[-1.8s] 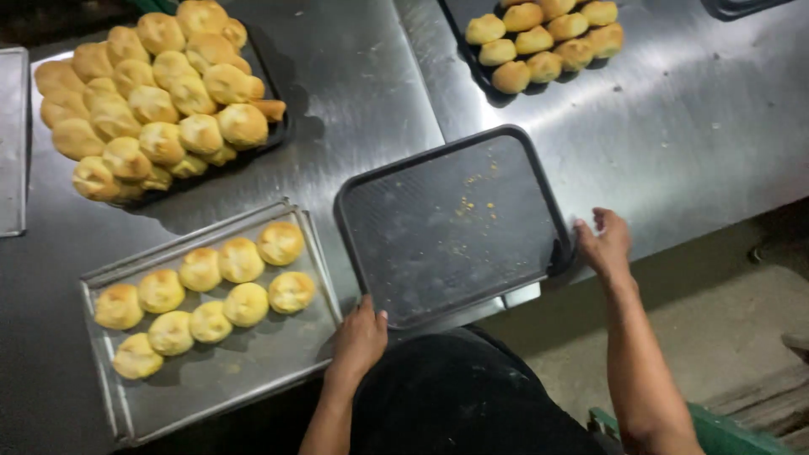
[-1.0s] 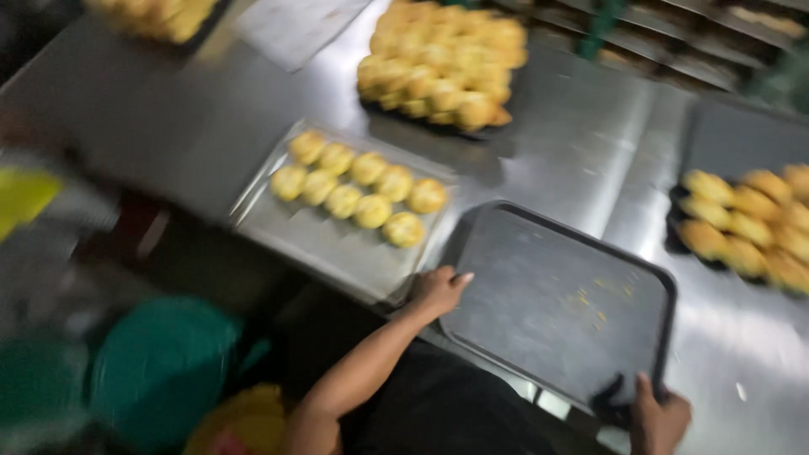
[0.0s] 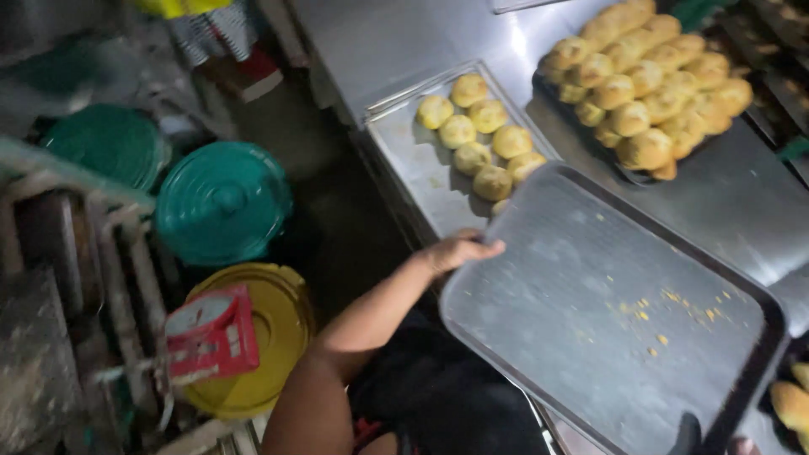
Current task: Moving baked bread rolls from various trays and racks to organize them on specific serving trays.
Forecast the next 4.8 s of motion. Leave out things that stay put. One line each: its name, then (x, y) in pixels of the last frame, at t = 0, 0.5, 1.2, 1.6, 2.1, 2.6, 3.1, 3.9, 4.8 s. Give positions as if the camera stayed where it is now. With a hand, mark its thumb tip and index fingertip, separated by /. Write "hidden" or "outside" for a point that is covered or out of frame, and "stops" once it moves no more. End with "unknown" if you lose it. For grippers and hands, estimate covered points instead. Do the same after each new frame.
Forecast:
dark gray serving tray: (613, 316) (557, 292) (647, 177) (560, 140) outside outside outside outside outside
left hand: (499, 246)/(507, 255) (430, 235)/(423, 246) (509, 203)/(525, 192) (479, 182)/(490, 167) (425, 71)/(429, 52) outside outside outside outside
right hand: (772, 433)/(729, 413) (726, 418)/(669, 379) (657, 270)/(659, 258) (628, 207)/(613, 203) (450, 67)/(451, 65) (501, 56)/(508, 60) outside (509, 20)/(528, 19) (547, 14)/(570, 10)

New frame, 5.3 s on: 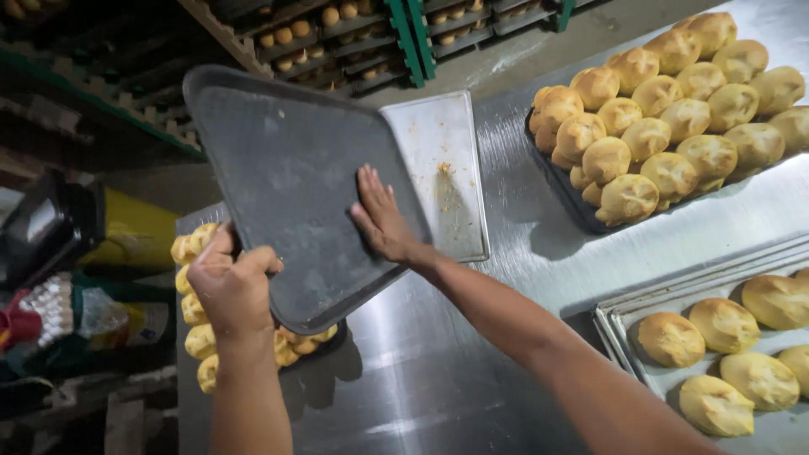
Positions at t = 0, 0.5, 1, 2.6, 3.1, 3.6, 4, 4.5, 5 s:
dark gray serving tray: (310, 196) (316, 218) (248, 233) (655, 327) (739, 306) (804, 277) (734, 243) (752, 238) (787, 269)
left hand: (270, 259)/(267, 223) (271, 278)/(263, 250) (260, 368)/(243, 329) (663, 444)/(641, 417) (767, 375)/(722, 346) outside/(799, 303) (757, 316)/(713, 305) (738, 308)/(715, 282) (762, 319)/(744, 297)
right hand: (361, 201)/(370, 165) (339, 372)/(307, 337) (357, 224)/(369, 193) outside outside outside outside outside outside

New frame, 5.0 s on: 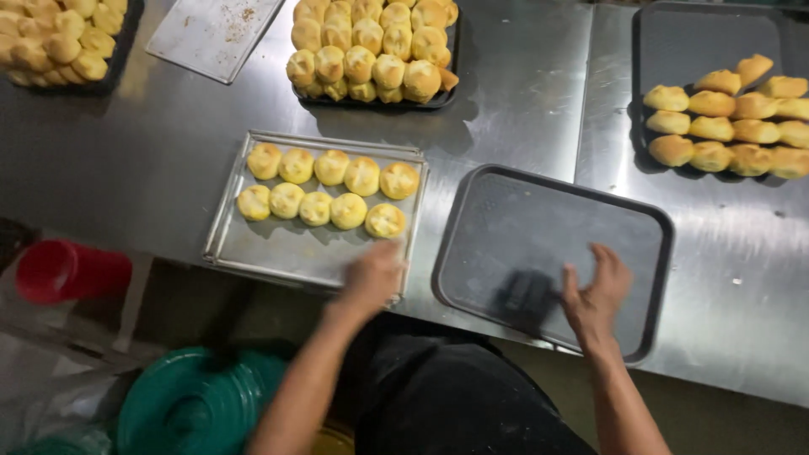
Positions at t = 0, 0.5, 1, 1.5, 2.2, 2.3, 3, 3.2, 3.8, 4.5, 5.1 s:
row of five golden rolls: (331, 167) (372, 187) (376, 181) (366, 197) (605, 247) (616, 243) (629, 227) (627, 227) (622, 227) (624, 212) (624, 212)
row of five pale yellow rolls: (316, 209) (316, 209) (316, 209) (316, 209) (316, 209) (316, 209) (316, 209) (316, 209) (316, 209) (316, 209) (378, 214)
left hand: (405, 265)/(399, 243) (323, 198)/(331, 162) (346, 201)/(359, 173) (329, 215)/(345, 187) (546, 252)/(567, 224) (558, 253)/(578, 218) (548, 253)/(561, 197) (552, 250)/(561, 198) (542, 246)/(546, 194) (416, 242)/(415, 199) (338, 248)/(357, 203)
right hand: (569, 269)/(592, 247) (404, 204)/(427, 176) (399, 208)/(415, 175) (401, 224)/(412, 184) (623, 273)/(653, 246) (638, 273)/(664, 243) (664, 271)/(681, 207) (658, 261)/(672, 205) (680, 262)/(701, 208) (473, 248)/(473, 210) (416, 256)/(422, 205)

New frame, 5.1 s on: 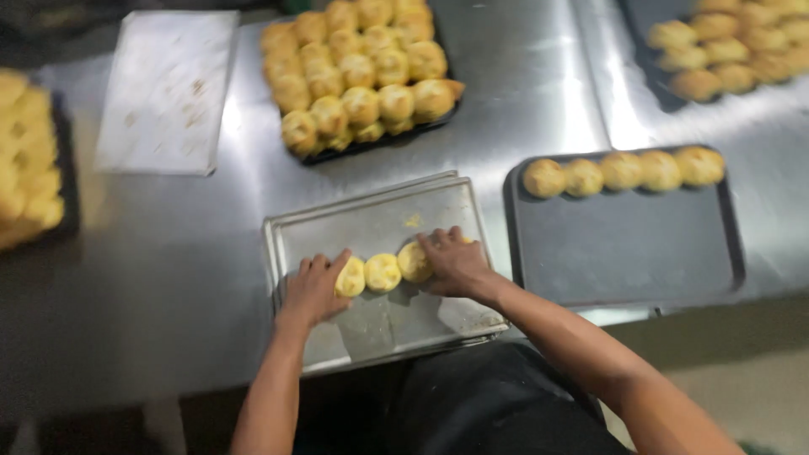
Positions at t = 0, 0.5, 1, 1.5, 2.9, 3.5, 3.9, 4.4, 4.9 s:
row of five pale yellow rolls: (382, 272) (409, 261) (596, 191) (582, 183) (597, 192) (702, 223) stops
left hand: (343, 304)/(348, 250) (378, 296)/(378, 251) (557, 206)/(577, 166) (524, 221)/(535, 167) (550, 227)/(574, 166) (606, 299)/(618, 255) (699, 354)/(721, 322) outside outside
right hand: (427, 290)/(418, 234) (452, 265)/(445, 231) (642, 210)/(652, 173) (667, 203)/(669, 154) (646, 217)/(679, 169) (703, 376)/(730, 363) outside outside outside

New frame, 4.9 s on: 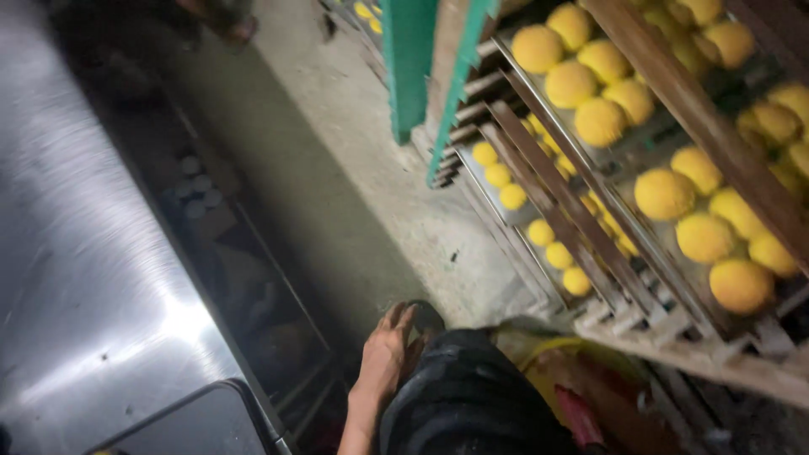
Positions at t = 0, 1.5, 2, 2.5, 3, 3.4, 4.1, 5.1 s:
left hand: (424, 336)/(414, 304) (325, 322)/(309, 299) (313, 308)/(295, 289) (294, 265)/(273, 251) (228, 214)/(205, 209) (109, 203)/(97, 207) (64, 159)/(63, 168) (56, 165)/(62, 166)

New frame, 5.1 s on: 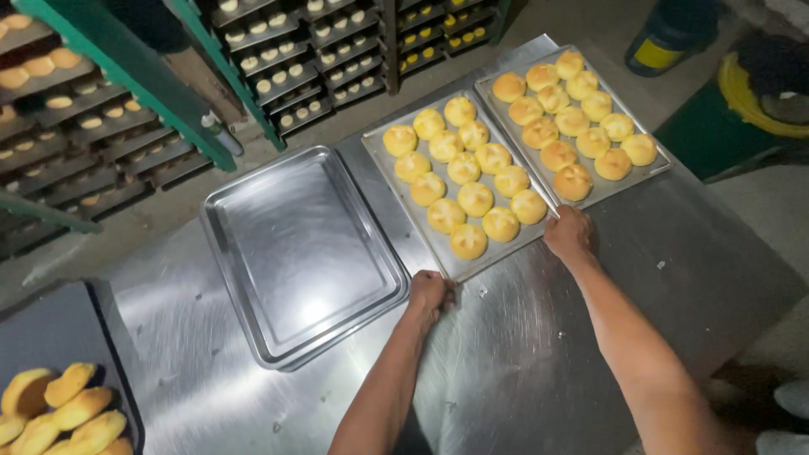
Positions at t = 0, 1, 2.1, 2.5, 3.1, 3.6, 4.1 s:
metal baking sheet of rolls: (458, 183) (476, 228) outside outside outside outside outside
row of five golden rolls: (493, 158) (502, 212) outside outside outside outside outside
left hand: (444, 272)/(445, 275) (456, 319)/(443, 315) outside outside outside outside outside
right hand: (549, 217)/(556, 213) (567, 223)/(566, 244) outside outside outside outside outside

